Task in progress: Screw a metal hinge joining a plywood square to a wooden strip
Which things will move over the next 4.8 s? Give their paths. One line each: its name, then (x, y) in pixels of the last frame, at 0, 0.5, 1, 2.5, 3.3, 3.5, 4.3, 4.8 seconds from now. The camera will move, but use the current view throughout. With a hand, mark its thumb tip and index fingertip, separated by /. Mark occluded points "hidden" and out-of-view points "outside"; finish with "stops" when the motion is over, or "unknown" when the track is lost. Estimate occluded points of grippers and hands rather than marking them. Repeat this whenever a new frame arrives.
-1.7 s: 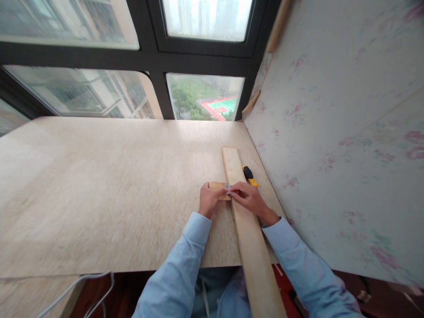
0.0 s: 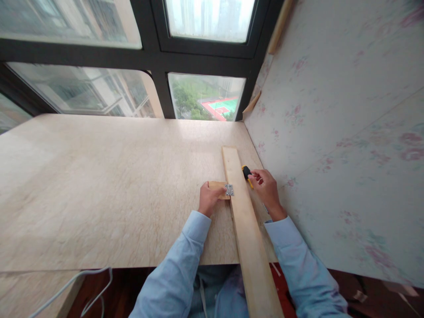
yellow and black screwdriver: (248, 177) (255, 174) (258, 175) (251, 174) (249, 174) (250, 178) (249, 173) (248, 174)
right hand: (249, 177)/(248, 175) (254, 175)/(253, 173) (258, 178)/(256, 166) (251, 178)/(248, 168) (247, 178)/(248, 171) (240, 186)/(249, 174) (240, 178)/(251, 159) (237, 178)/(251, 161)

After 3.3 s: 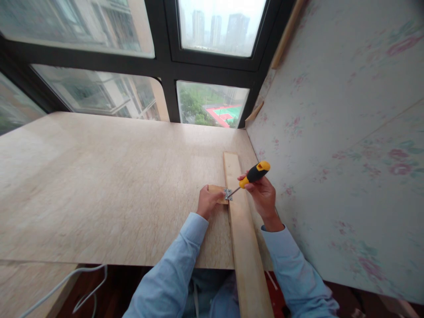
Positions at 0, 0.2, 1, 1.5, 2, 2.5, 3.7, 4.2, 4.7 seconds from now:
yellow and black screwdriver: (248, 179) (249, 184) (248, 179) (246, 181) (242, 179) (238, 179) (243, 182) (242, 180) (238, 181)
right hand: (246, 184)/(247, 176) (239, 191)/(248, 180) (239, 183)/(250, 165) (236, 182)/(250, 167) (235, 181)/(248, 167) (236, 183)/(243, 169) (232, 182)/(247, 168) (232, 183)/(245, 168) (233, 183)/(243, 169)

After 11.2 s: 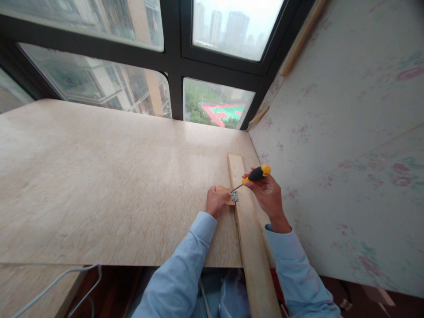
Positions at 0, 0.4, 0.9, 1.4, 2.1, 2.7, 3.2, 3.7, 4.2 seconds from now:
right hand: (246, 182)/(251, 170) (246, 182)/(253, 172) (248, 178)/(253, 167) (238, 179)/(249, 173) (244, 180)/(247, 168) (245, 180)/(248, 167) (249, 175)/(253, 169) (247, 180)/(251, 174) (241, 181)/(252, 181)

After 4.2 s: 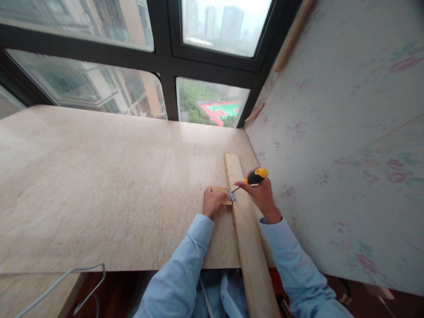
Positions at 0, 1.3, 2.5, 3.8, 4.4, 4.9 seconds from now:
yellow and black screwdriver: (250, 180) (252, 177) (263, 175) (258, 194) stops
right hand: (236, 182)/(248, 181) (242, 178)/(254, 170) (255, 174)/(268, 174) (253, 195)/(255, 194) stops

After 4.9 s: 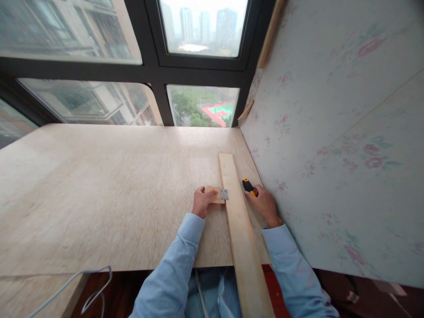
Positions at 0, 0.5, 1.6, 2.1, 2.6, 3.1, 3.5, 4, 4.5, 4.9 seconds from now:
small plywood square: (215, 194) (218, 189) (240, 192) stops
long wooden strip: (242, 233) (242, 233) (246, 236) (254, 235) (255, 233) (253, 230) stops
left hand: (218, 191)/(213, 189) (224, 195)/(223, 188) (240, 240)/(233, 216) (250, 235)/(241, 212) (234, 225)/(232, 209) (179, 208)/(179, 214) (179, 206)/(185, 205) (183, 206)/(184, 209) (176, 205)/(179, 202) (185, 211)/(185, 213)
right hand: (247, 192)/(250, 189) (247, 192)/(250, 190) (251, 190)/(254, 186) (256, 208)/(256, 199) (249, 234)/(248, 219) (186, 225)/(190, 228) (197, 211)/(199, 218) (199, 210)/(199, 218) (198, 214)/(198, 222) (198, 215)/(197, 225)

